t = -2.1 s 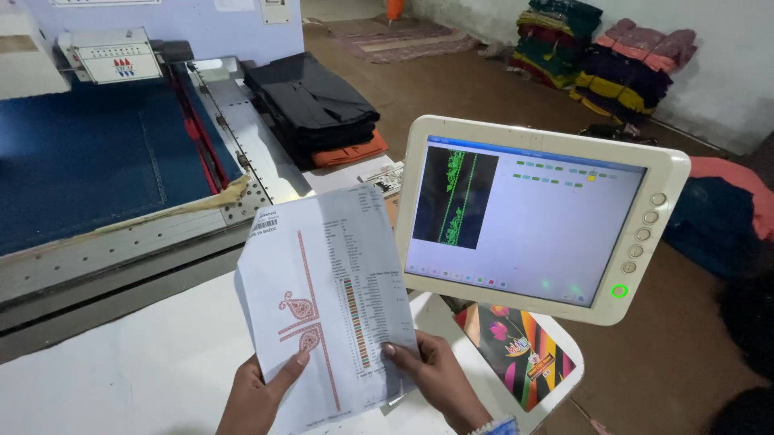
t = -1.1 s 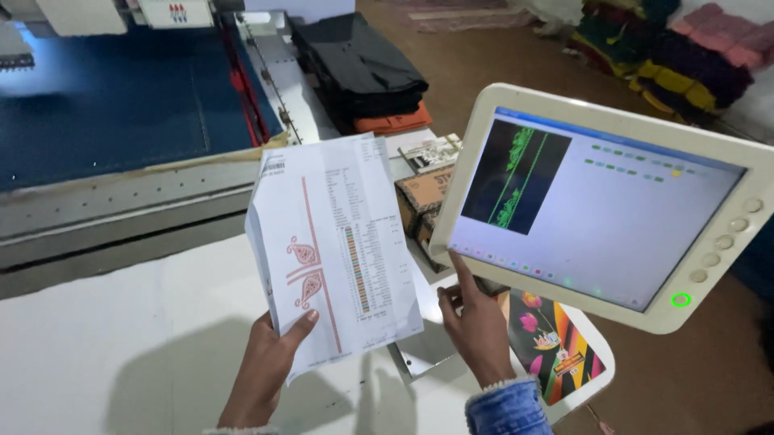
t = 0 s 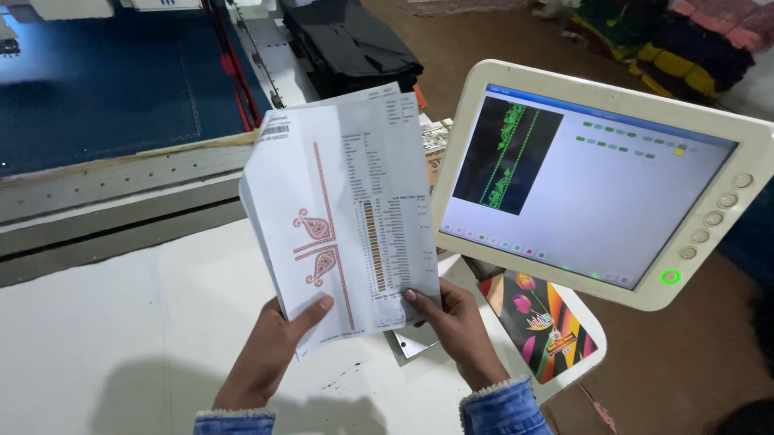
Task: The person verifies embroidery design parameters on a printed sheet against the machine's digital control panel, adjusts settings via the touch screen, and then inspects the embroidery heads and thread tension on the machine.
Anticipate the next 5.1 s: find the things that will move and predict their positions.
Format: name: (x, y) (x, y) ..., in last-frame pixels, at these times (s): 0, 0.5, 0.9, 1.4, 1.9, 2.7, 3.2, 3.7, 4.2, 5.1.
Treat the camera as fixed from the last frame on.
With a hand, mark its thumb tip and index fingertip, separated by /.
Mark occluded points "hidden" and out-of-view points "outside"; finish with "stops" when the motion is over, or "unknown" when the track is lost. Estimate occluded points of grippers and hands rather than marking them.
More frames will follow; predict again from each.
stack of printed embroidery design sheets: (346, 222) (355, 217) (342, 217) (340, 216) (353, 222) (359, 249) (367, 254) (334, 248) (336, 249) (371, 242)
left hand: (331, 299)/(331, 283) (335, 295)/(344, 287) (322, 287)/(331, 287) (323, 295)/(330, 284) (335, 302)/(342, 289) (331, 301)/(338, 287) (339, 305)/(343, 290) (312, 297)/(312, 282) (312, 299)/(314, 280) (346, 310)/(349, 299)
right hand: (408, 292)/(400, 287) (421, 294)/(416, 293) (478, 287)/(479, 268) (470, 282)/(481, 242) (414, 306)/(408, 307) (417, 322)/(408, 322) (422, 316)/(410, 311) (435, 287)/(443, 248) (422, 281)/(423, 261) (430, 304)/(425, 302)

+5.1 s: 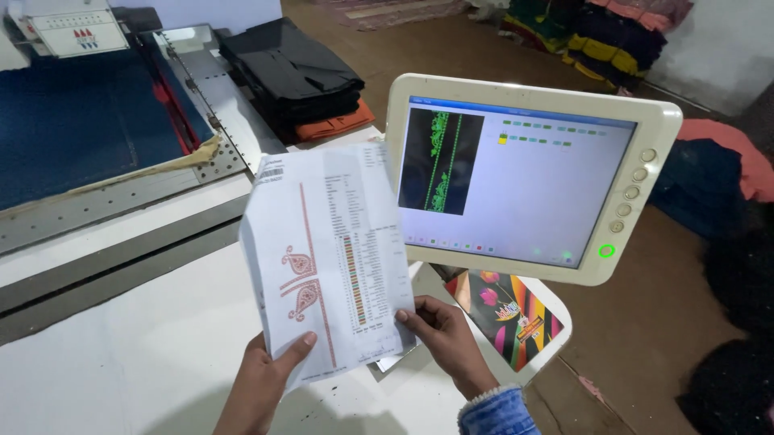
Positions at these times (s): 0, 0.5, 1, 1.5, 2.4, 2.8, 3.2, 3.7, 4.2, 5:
stack of printed embroidery design sheets: (330, 261) (310, 259) (305, 259) (303, 257) (314, 257) (317, 251) (272, 251) (274, 248) (316, 249) (310, 277)
left hand: (313, 334)/(317, 322) (292, 331)/(288, 325) (289, 331)/(287, 316) (288, 331)/(290, 313) (311, 340)/(310, 323) (301, 334)/(302, 324) (273, 330)/(275, 316) (274, 330)/(279, 314) (299, 334)/(305, 319) (289, 323)/(294, 313)
right hand: (399, 313)/(394, 312) (432, 290)/(440, 255) (423, 288)/(435, 244) (414, 281)/(371, 300) (388, 303)/(381, 296) (387, 301)/(378, 297) (405, 285)/(407, 253) (394, 287)/(400, 246) (375, 315)/(369, 309) (407, 314)/(402, 316)

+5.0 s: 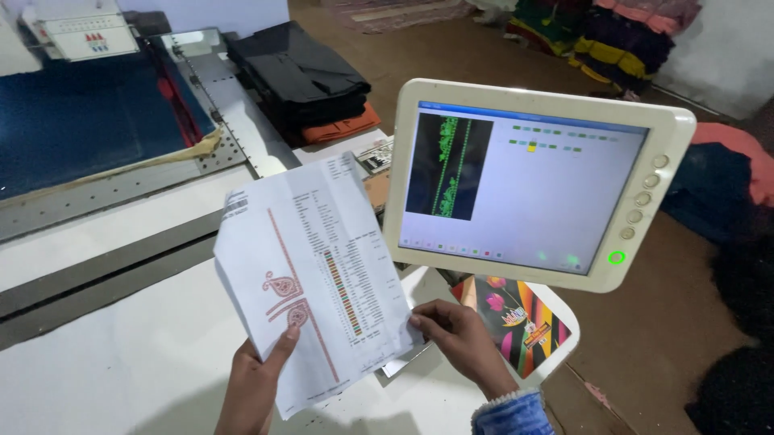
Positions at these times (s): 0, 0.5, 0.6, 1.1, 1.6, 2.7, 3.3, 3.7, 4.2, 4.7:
stack of printed embroidery design sheets: (317, 282) (311, 285) (310, 286) (318, 289) (318, 310) (294, 300) (293, 303) (322, 304) (332, 292) (313, 293)
left hand: (297, 327)/(301, 317) (286, 329)/(285, 325) (283, 330)/(283, 325) (290, 333)/(293, 328) (280, 326)/(288, 318) (273, 330)/(276, 324) (271, 331)/(274, 326) (295, 331)/(295, 329) (309, 339)/(308, 332) (289, 335)/(287, 326)
right hand: (414, 319)/(409, 321) (428, 295)/(442, 249) (427, 296)/(440, 248) (382, 311)/(370, 316) (375, 338)/(371, 336) (407, 297)/(408, 277) (396, 291)/(400, 261) (378, 324)/(367, 319) (391, 312)/(386, 318) (432, 287)/(438, 254)

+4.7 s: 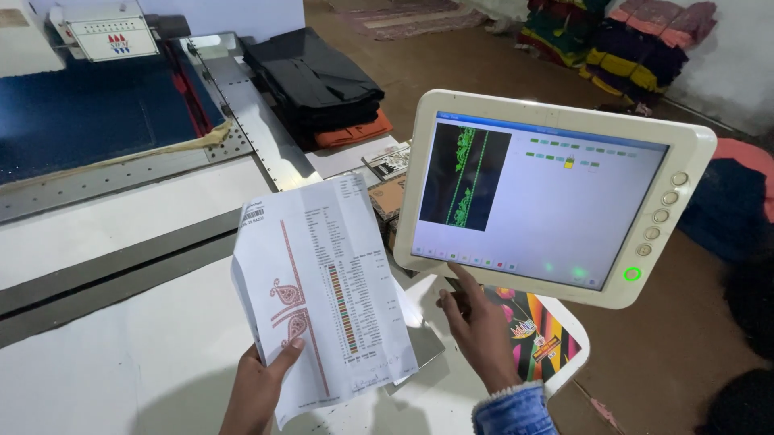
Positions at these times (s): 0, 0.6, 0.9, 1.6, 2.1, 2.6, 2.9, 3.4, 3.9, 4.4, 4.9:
stack of printed embroidery design sheets: (324, 297) (323, 297) (331, 302) (313, 285) (304, 284) (325, 287) (337, 285) (330, 275) (303, 271) (308, 272) (340, 279)
left hand: (300, 338)/(297, 329) (302, 341)/(305, 327) (304, 343)/(309, 329) (294, 342)/(296, 326) (284, 343)/(287, 330) (300, 344)/(306, 328) (318, 348)/(324, 329) (313, 351)/(315, 337) (290, 347)/(288, 329) (293, 347)/(291, 330) (316, 349)/(319, 338)
right hand: (444, 296)/(450, 263) (416, 312)/(409, 298) (386, 337)/(378, 331) (403, 310)/(400, 319) (403, 290)/(419, 253) (380, 335)/(372, 338) (399, 331)/(390, 333) (412, 325)/(408, 324) (438, 303)/(449, 269) (428, 310)/(431, 292) (399, 341)/(387, 332)

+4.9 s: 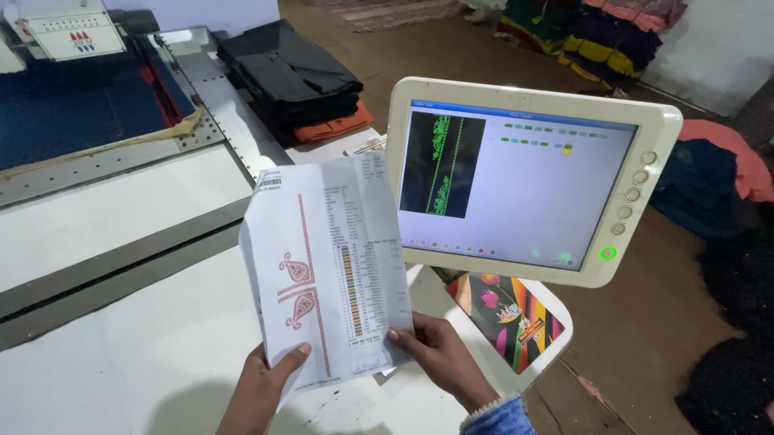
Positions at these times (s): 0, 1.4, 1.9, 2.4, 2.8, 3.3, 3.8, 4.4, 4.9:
stack of printed embroidery design sheets: (328, 273) (308, 277) (310, 278) (303, 282) (294, 280) stops
left hand: (307, 344)/(309, 333) (285, 338)/(280, 335) (289, 339)/(282, 334) (280, 339)/(274, 336) (274, 341)/(269, 338) (271, 342)/(266, 337) (272, 342)/(265, 343) (269, 342)/(265, 337) (272, 342)/(268, 337)
right hand: (389, 332)/(377, 323) (523, 306)/(552, 268) (510, 312)/(541, 268) (450, 300)/(469, 260) (439, 287)/(440, 271) (434, 289)/(442, 256) (429, 292)/(439, 257) (433, 300)/(442, 257) (438, 296)/(449, 253)

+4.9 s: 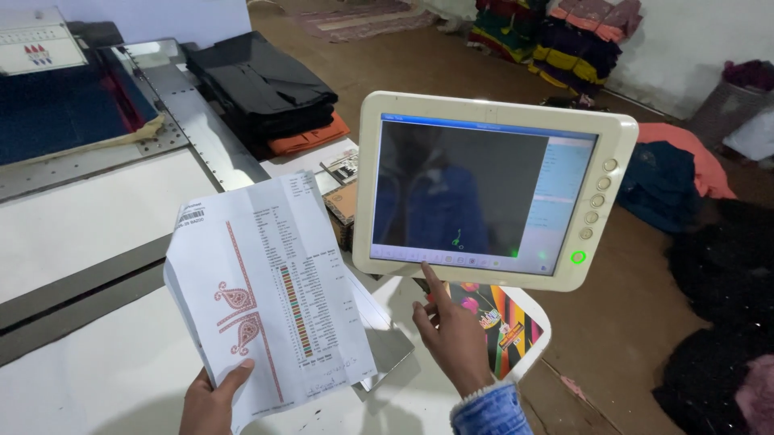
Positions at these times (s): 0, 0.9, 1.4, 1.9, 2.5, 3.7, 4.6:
stack of printed embroidery design sheets: (271, 297) (313, 282) (278, 279) (280, 281) (277, 279) (304, 322) (305, 325)
left hand: (248, 362)/(243, 357) (299, 363)/(297, 354) (269, 363)/(263, 351) (269, 362)/(264, 355) (272, 362)/(268, 354) (267, 354)/(268, 346) (266, 354)/(267, 348)
right hand: (417, 306)/(427, 262) (385, 328)/(377, 326) (430, 298)/(441, 260) (421, 309)/(435, 265) (415, 299)/(424, 257) (418, 296)/(428, 259) (421, 297)/(433, 262)

